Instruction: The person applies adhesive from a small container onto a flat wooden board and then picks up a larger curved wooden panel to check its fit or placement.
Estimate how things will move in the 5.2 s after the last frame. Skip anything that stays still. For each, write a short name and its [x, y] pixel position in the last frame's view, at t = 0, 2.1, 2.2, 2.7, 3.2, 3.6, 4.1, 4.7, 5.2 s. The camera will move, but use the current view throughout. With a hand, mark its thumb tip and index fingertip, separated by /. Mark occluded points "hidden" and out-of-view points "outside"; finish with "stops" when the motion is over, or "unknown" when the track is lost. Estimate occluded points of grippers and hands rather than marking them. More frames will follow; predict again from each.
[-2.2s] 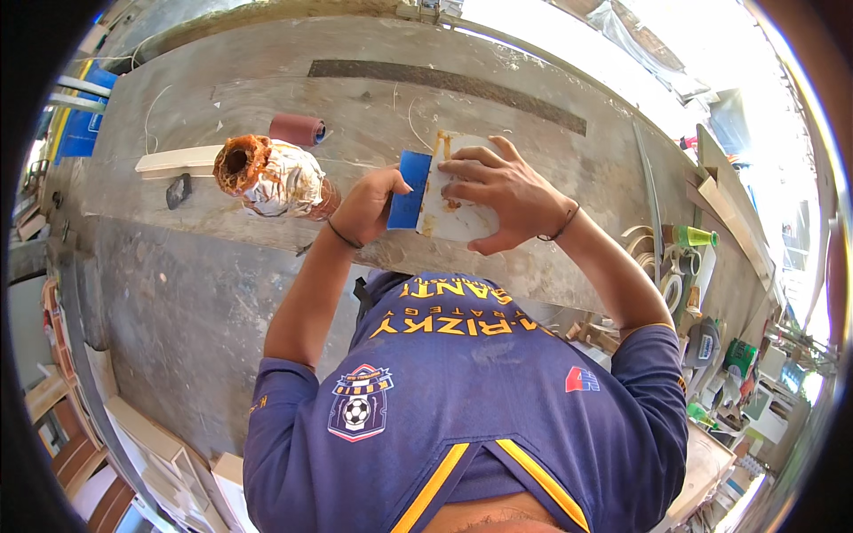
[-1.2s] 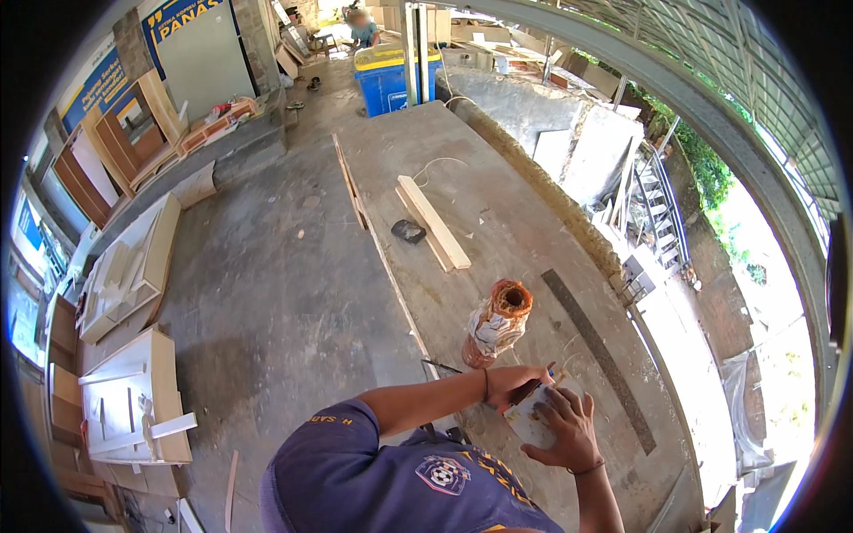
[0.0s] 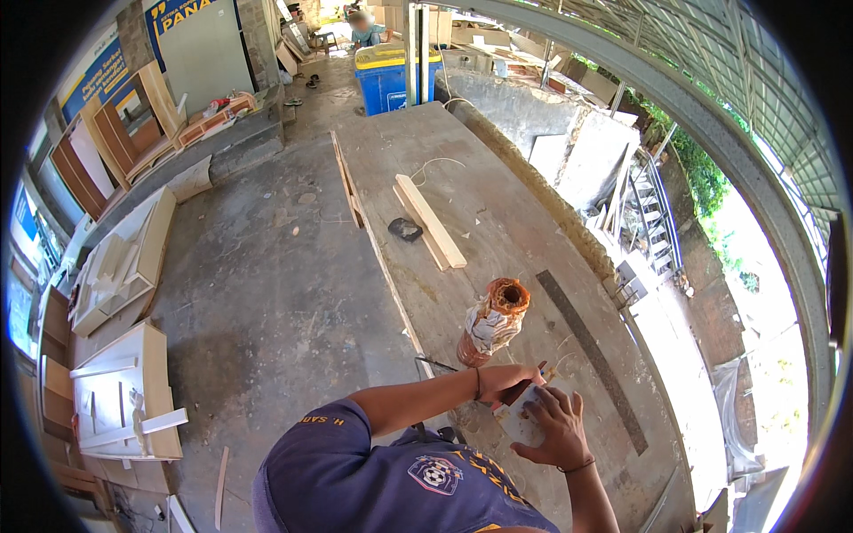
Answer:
blue-backed sandpaper piece: [518, 390] [527, 374] [529, 374] [547, 374] [553, 382] [552, 387] [538, 376] [544, 381] [538, 387]
glue-stained white spreader: [529, 416] [542, 410] [544, 409] [588, 421] [640, 451] [621, 431] [561, 407] [557, 407] [559, 418]
left hand: [541, 380]/[531, 393] [530, 360]/[541, 371] [533, 357]/[542, 369] [546, 359]/[559, 365] [561, 368]/[561, 377] [564, 368]/[562, 378] [560, 368]/[561, 383] [561, 371]/[562, 386] [552, 375]/[552, 390]
right hand: [517, 448]/[531, 408] [521, 446]/[531, 412] [523, 445]/[534, 411] [559, 449]/[578, 419] [674, 481]/[663, 435] [657, 465]/[640, 418] [549, 449]/[563, 402] [532, 444]/[550, 407] [534, 448]/[550, 416]

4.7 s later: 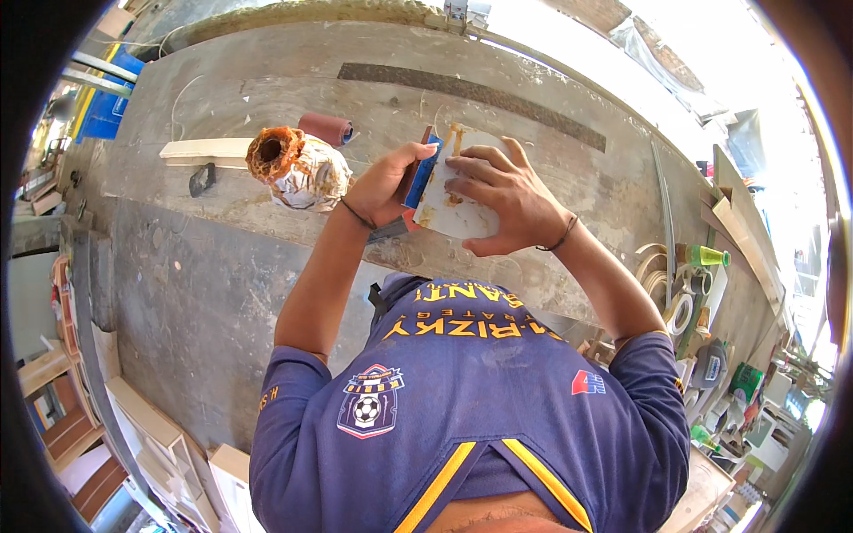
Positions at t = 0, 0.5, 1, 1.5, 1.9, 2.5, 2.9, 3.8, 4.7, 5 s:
blue-backed sandpaper piece: [422, 171] [424, 179] [431, 161] [438, 142] [439, 166] [444, 191] [448, 194] [460, 197] [445, 186] [443, 182]
glue-stained white spreader: [462, 184] [478, 188] [508, 187] [587, 186] [575, 195] [565, 198] [571, 202] [540, 198] [475, 216] [477, 210]
left hand: [430, 145]/[447, 158] [427, 156]/[443, 168] [423, 140]/[441, 146] [432, 147]/[431, 137] [449, 184]/[420, 152] [410, 168]/[423, 181] [427, 190]/[446, 186] [453, 175]/[477, 189] [437, 170]/[469, 178] [428, 165]/[462, 174]
right hand: [474, 241]/[455, 190] [482, 239]/[468, 195] [505, 231]/[496, 188] [629, 206]/[587, 165] [629, 211]/[586, 167] [619, 212]/[575, 172] [628, 221]/[587, 176] [594, 222]/[536, 177] [486, 271]/[471, 221] [487, 263]/[468, 215]

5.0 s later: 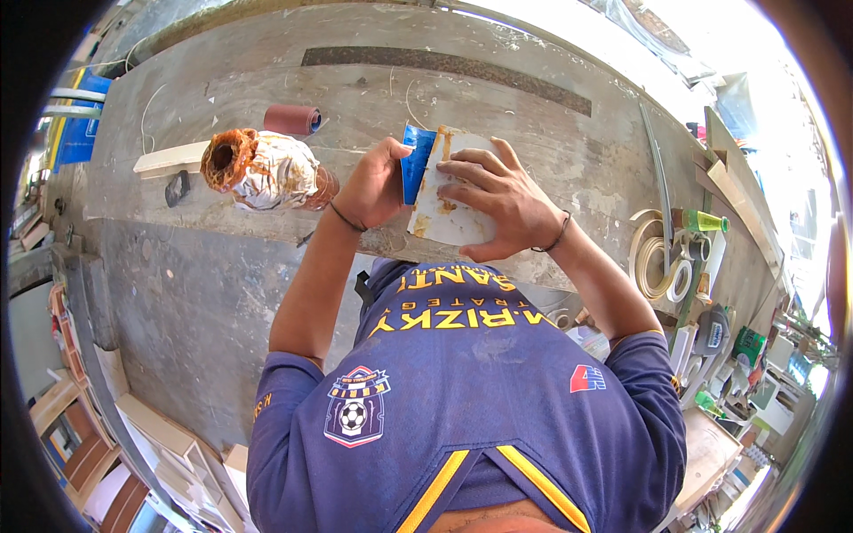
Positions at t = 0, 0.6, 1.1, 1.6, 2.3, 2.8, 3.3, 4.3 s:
blue-backed sandpaper piece: [416, 163] [422, 168] [423, 164] [422, 163] [422, 163] [417, 174] [411, 186] [421, 185]
glue-stained white spreader: [456, 189] [466, 193] [464, 189] [469, 188] [488, 193] [465, 160] [464, 166] [481, 172]
left hand: [398, 146]/[436, 152] [410, 145]/[440, 156] [413, 151]/[442, 160] [408, 146]/[438, 150] [407, 148]/[436, 148] [422, 167]/[444, 161] [406, 171]/[439, 168] [414, 182]/[437, 170]
right hand: [472, 244]/[446, 195] [480, 246]/[456, 202] [473, 240]/[454, 197] [477, 241]/[458, 197] [489, 241]/[477, 199] [481, 218]/[457, 171] [485, 225]/[457, 176] [492, 227]/[471, 183]

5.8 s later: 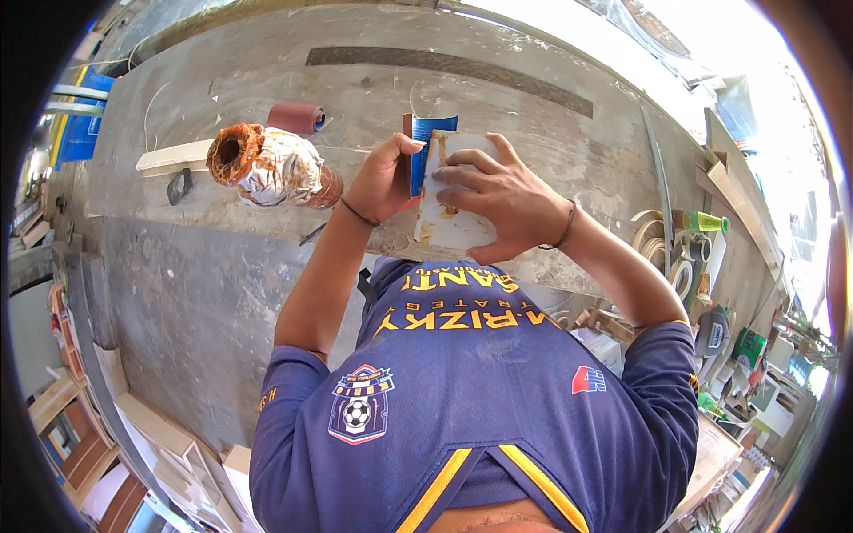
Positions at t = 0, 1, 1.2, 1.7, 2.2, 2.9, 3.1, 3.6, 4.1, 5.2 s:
blue-backed sandpaper piece: [425, 144] [411, 135] [392, 133] [412, 139] [442, 79] [439, 91] stops
glue-stained white spreader: [460, 191] [499, 176] [515, 161] [617, 194] [645, 203] [640, 185] [633, 185] [612, 187] [547, 189] [531, 212]
wrapped plastic glue bottle: [276, 167] [276, 167] [276, 167] [276, 167] [276, 167] [276, 167] [276, 167] [264, 157] [462, 160] [473, 184]
left hand: [413, 142]/[444, 140] [384, 125]/[420, 114] [359, 125]/[412, 107] [356, 141]/[433, 100] [429, 65]/[428, 68] [393, 108]/[373, 103] [324, 184]/[261, 214] [298, 149]/[228, 153] [418, 211]/[412, 107] [416, 226]/[418, 136]
right hand: [480, 247]/[450, 204] [498, 224]/[487, 181] [521, 212]/[517, 158] [674, 221]/[627, 168] [688, 231]/[663, 185] [684, 206]/[652, 165] [679, 207]/[645, 166] [665, 203]/[622, 162] [592, 176]/[535, 167] [556, 188]/[503, 199]

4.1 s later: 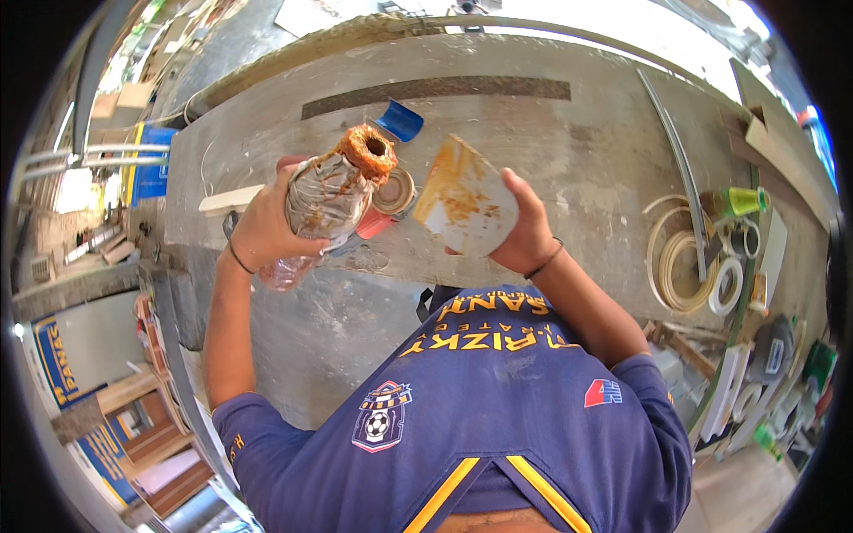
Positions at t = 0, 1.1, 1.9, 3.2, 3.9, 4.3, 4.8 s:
glue-stained white spreader: [464, 197] [454, 223] [454, 206] [420, 179] [445, 125] [400, 136] [421, 190]
wrapped plastic glue bottle: [327, 200] [350, 214] [349, 219] [339, 180] [345, 147] [331, 142] [287, 144]
left hand: [326, 241]/[309, 162] [324, 254]/[325, 181] [330, 261]/[325, 189] [340, 208]/[334, 155] [348, 179]/[334, 130] [345, 171]/[325, 127] [316, 160]/[282, 139]
right hand: [514, 170]/[455, 176] [470, 194]/[431, 215] [480, 185]/[434, 197] [493, 182]/[421, 153] [537, 166]/[478, 70] [480, 143]/[418, 93] [472, 194]/[431, 162]

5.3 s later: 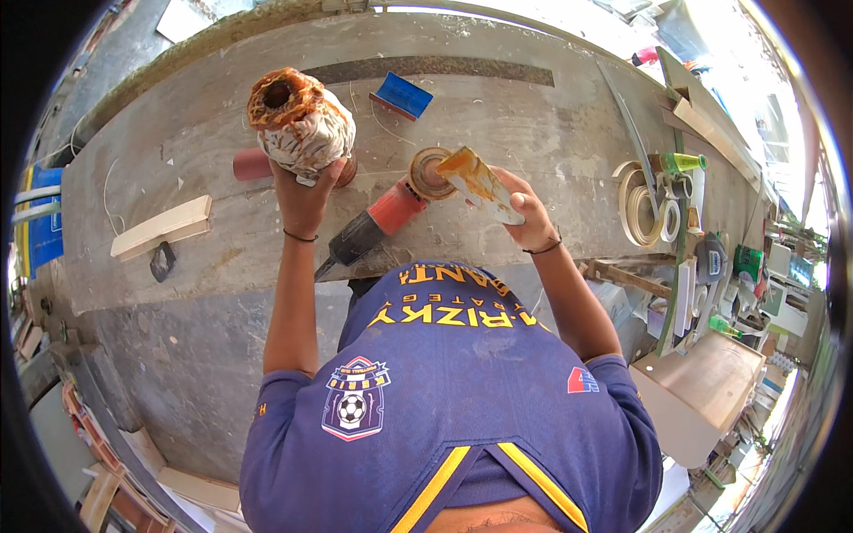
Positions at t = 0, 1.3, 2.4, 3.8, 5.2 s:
glue-stained white spreader: [480, 185] [458, 204] [493, 196] [546, 172] [486, 166]
left hand: [340, 161]/[295, 133] [395, 235]/[369, 202] [396, 231]/[370, 197] [398, 158]/[417, 156] [407, 181]/[410, 176]
right hand: [514, 199]/[467, 174] [464, 252]/[449, 210] [493, 234]/[483, 192] [607, 172]/[554, 144] [508, 206]/[480, 174]

